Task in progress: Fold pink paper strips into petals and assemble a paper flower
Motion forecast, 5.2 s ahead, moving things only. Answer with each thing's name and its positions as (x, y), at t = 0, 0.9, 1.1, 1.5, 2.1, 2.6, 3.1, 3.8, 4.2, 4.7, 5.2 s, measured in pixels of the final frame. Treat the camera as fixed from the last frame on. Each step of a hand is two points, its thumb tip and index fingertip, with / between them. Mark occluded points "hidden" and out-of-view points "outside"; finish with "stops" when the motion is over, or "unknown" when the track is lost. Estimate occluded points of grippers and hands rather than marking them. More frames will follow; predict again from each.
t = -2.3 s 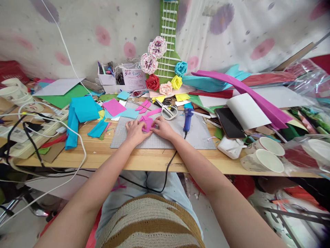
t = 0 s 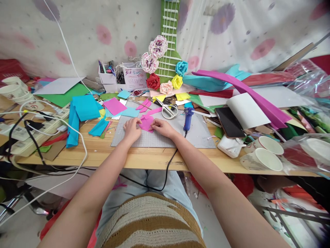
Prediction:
left hand: (137, 129)/(141, 124) (146, 132)/(145, 123) (140, 131)/(143, 126) (144, 132)/(144, 131) (145, 129)/(144, 130) (145, 129)/(147, 128) (146, 129)/(147, 128) (154, 121)/(156, 120) (154, 125)/(157, 121) (142, 121)/(141, 118) (145, 129)/(143, 121)
right hand: (152, 127)/(152, 127) (157, 126)/(155, 127) (160, 126)/(156, 128) (155, 130)/(155, 129) (154, 126)/(156, 127) (154, 126)/(157, 124) (156, 126)/(159, 119) (167, 122)/(163, 118) (169, 122)/(165, 117) (154, 127)/(152, 122) (154, 125)/(152, 127)

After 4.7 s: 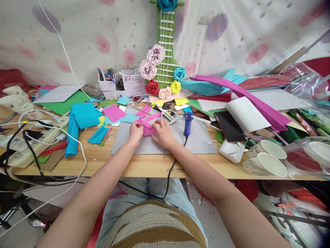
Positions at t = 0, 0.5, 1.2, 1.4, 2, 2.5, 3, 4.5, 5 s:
pink paper sheet folded into a petal: (147, 127) (147, 130) (151, 131) stops
left hand: (142, 127)/(141, 124) (145, 136)/(143, 127) (146, 135)/(145, 132) (146, 133)/(144, 131) (143, 133)/(143, 130) (149, 133)/(146, 133) (145, 135)/(143, 132) (148, 134)/(153, 134) (151, 136)/(152, 131)
right hand: (154, 133)/(152, 128) (154, 131)/(152, 132) (156, 133)/(156, 131) (156, 131)/(159, 129) (155, 131)/(156, 131) (154, 132)/(156, 130) (156, 131)/(157, 125) (159, 132)/(155, 132) (156, 133)/(156, 133)

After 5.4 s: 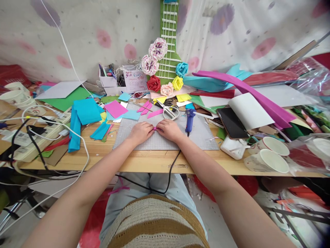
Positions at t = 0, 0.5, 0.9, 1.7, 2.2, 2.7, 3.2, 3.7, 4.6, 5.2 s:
pink paper sheet folded into a petal: (155, 128) (155, 127) (157, 123) (161, 126) (159, 127) (160, 126) (158, 131) (163, 121) (158, 129) (154, 126)
folded pink paper strip: (155, 113) (155, 113) (155, 113) (155, 113) (155, 113) (155, 113) (155, 113) (157, 111) (159, 118) (155, 124)
left hand: (154, 131)/(154, 128) (153, 127)/(155, 128) (161, 124)/(160, 125) (162, 130)/(162, 134) (168, 123)/(166, 127) (161, 133)/(160, 137) (154, 135)/(151, 138) (156, 117)/(152, 114) (153, 129)/(153, 125) (153, 128)/(150, 117)
right hand: (157, 129)/(157, 129) (156, 128)/(155, 126) (160, 118)/(156, 116) (165, 113)/(156, 116) (160, 116)/(153, 118) (164, 115)/(159, 116) (160, 130)/(158, 126) (166, 120)/(166, 118) (163, 119)/(164, 117) (161, 124)/(160, 123)

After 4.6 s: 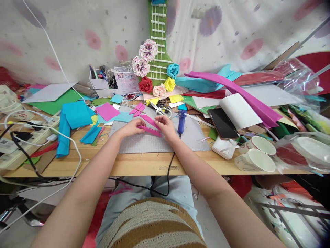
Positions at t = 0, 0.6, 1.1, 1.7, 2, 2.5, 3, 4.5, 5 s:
pink paper sheet folded into a petal: (150, 131) (146, 128) (144, 129) (145, 129) (146, 129) (146, 128) (144, 124) (142, 125) (143, 130)
folded pink paper strip: (150, 121) (146, 126) (144, 127) (145, 128) (146, 128) (146, 128) (144, 123) (142, 125) (143, 129)
left hand: (145, 132)/(145, 128) (145, 130)/(142, 119) (144, 131)/(142, 119) (146, 127)/(144, 124) (145, 126)/(144, 125) (145, 124)/(145, 123) (142, 117)/(144, 118) (144, 119)/(147, 122) (136, 116)/(141, 120)
right hand: (154, 121)/(155, 119) (153, 126)/(151, 126) (151, 127)/(149, 127) (149, 127)/(147, 125) (150, 128)/(147, 128) (150, 127)/(147, 128) (148, 124)/(146, 127) (140, 129)/(143, 133) (142, 128)/(143, 131)

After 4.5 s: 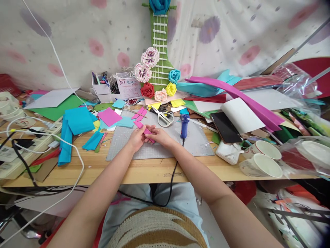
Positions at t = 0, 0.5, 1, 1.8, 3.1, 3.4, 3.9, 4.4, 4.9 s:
pink paper sheet folded into a petal: (146, 131) (146, 135) (151, 128) (155, 125) (156, 121) (150, 118) (151, 122) (151, 122) (151, 117)
folded pink paper strip: (146, 131) (146, 134) (151, 128) (155, 125) (156, 121) (150, 118) (151, 122) (151, 122) (151, 117)
folded pink paper petal: (138, 114) (138, 114) (138, 114) (138, 114) (144, 118) (134, 122) (137, 126) (144, 128) (141, 126)
folded pink paper petal: (141, 116) (141, 116) (141, 116) (141, 116) (148, 120) (143, 124) (140, 131) (145, 129) (145, 126)
thin dark wire stem: (137, 113) (137, 113) (140, 113) hidden (112, 118) stops
left hand: (147, 124)/(150, 127) (139, 121)/(144, 126) (142, 112)/(142, 111) (137, 110)/(135, 109) (151, 122)/(148, 120) (146, 124)/(142, 123) (137, 120)/(142, 124) (146, 123)/(152, 123) (142, 120)/(149, 120)
right hand: (144, 135)/(146, 138) (145, 134)/(146, 136) (151, 128)/(154, 132) (154, 124)/(157, 129) (157, 120)/(159, 124) (151, 119)/(153, 124) (151, 121)/(153, 125) (152, 122)/(153, 125) (147, 125)/(148, 129)

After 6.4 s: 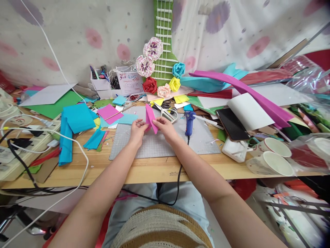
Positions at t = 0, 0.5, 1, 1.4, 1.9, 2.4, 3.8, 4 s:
pink paper sheet folded into a petal: (152, 118) (152, 121) (149, 124) (145, 120) (151, 126) (153, 127) (151, 122) (153, 126)
folded pink paper petal: (148, 118) (144, 123) (146, 123) (142, 120) (151, 126) (153, 127) (151, 122) (153, 126)
folded pink paper petal: (150, 119) (147, 125) (147, 124) (144, 121) (151, 126) (153, 127) (151, 122) (153, 126)
left hand: (149, 124)/(143, 119) (144, 121)/(149, 121) (145, 120)/(152, 121) (146, 120)/(147, 118) (145, 130)/(148, 121) (146, 128)/(150, 125) (147, 124)/(151, 123) (152, 125)/(155, 125)
right hand: (152, 120)/(155, 122) (152, 122)/(155, 123) (149, 126)/(152, 127) (149, 128)/(149, 125) (159, 127)/(156, 126) (158, 128)/(156, 126) (155, 123)/(156, 114) (153, 123)/(153, 124)

